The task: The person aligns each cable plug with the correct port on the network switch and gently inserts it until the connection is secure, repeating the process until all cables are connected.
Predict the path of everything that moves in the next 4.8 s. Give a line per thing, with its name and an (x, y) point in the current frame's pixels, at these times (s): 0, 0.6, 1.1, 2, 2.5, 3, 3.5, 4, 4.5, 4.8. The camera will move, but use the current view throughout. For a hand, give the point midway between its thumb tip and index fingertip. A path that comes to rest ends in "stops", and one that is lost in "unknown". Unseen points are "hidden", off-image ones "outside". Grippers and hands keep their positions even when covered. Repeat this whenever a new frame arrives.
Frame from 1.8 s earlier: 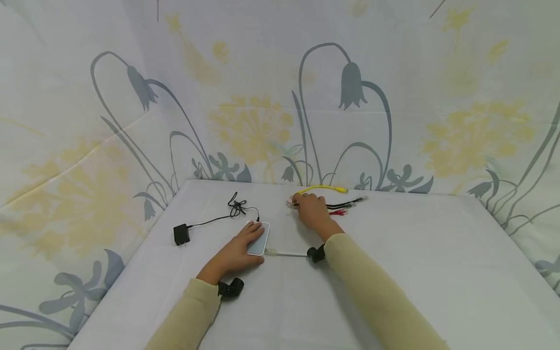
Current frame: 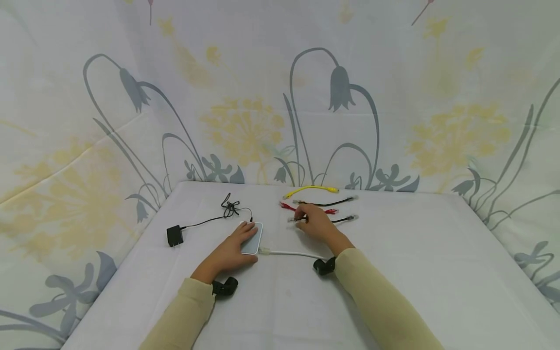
black Ethernet cable: (331, 222) (327, 227) (322, 230) (319, 237) (316, 239) (314, 239) (309, 239) stops
right hand: (298, 221) (293, 229) (289, 234) (282, 238) (279, 242) (277, 243) stops

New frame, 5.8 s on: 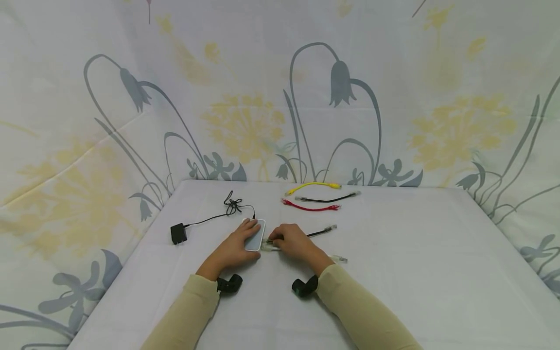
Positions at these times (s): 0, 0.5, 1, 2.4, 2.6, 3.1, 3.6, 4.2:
black Ethernet cable: (310, 235) (310, 236) (310, 239) (296, 243) stops
right hand: (274, 240) (273, 240) (273, 241) (279, 225) (280, 221) (286, 214) stops

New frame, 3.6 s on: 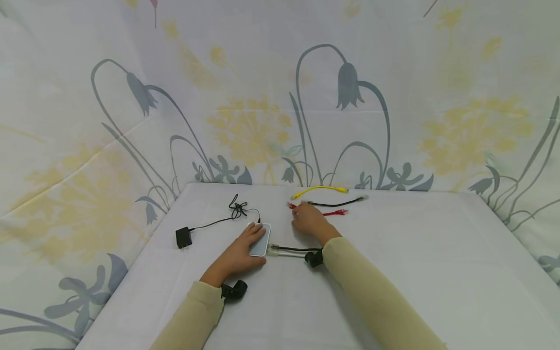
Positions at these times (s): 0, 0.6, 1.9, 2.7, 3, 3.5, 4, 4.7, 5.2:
red Ethernet cable: (324, 214) (327, 218) (325, 223) (323, 230) (324, 233) (322, 235) (320, 237) stops
right hand: (296, 217) (296, 218) (294, 225) (291, 235) (290, 236) (287, 238) (285, 240) stops

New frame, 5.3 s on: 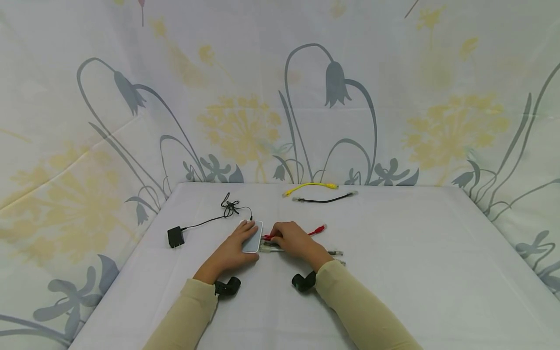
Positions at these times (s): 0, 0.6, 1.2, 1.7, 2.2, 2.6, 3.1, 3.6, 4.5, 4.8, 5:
red Ethernet cable: (309, 233) (310, 233) (309, 233) (309, 234) (308, 234) (311, 237) (314, 237) (267, 238) (294, 239) stops
right hand: (273, 238) (274, 238) (273, 238) (273, 238) (272, 238) (273, 238) (273, 238) (272, 237) (279, 210) (287, 203) (292, 200)

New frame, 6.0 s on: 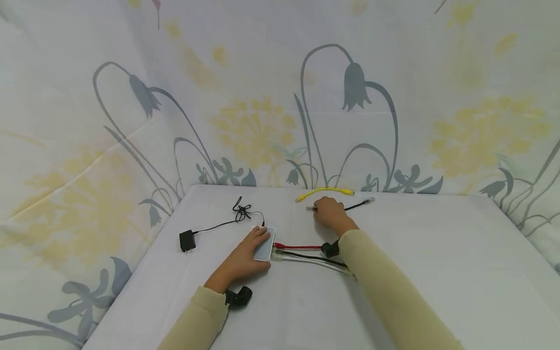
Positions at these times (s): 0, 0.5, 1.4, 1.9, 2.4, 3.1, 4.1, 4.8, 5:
black Ethernet cable: (345, 209) (347, 212) (347, 215) (348, 220) (349, 224) (343, 232) (333, 236) (329, 237) (327, 237)
right hand: (317, 209) (316, 213) (310, 215) (308, 216) (306, 220) (302, 227) (295, 236) (292, 238) (291, 238)

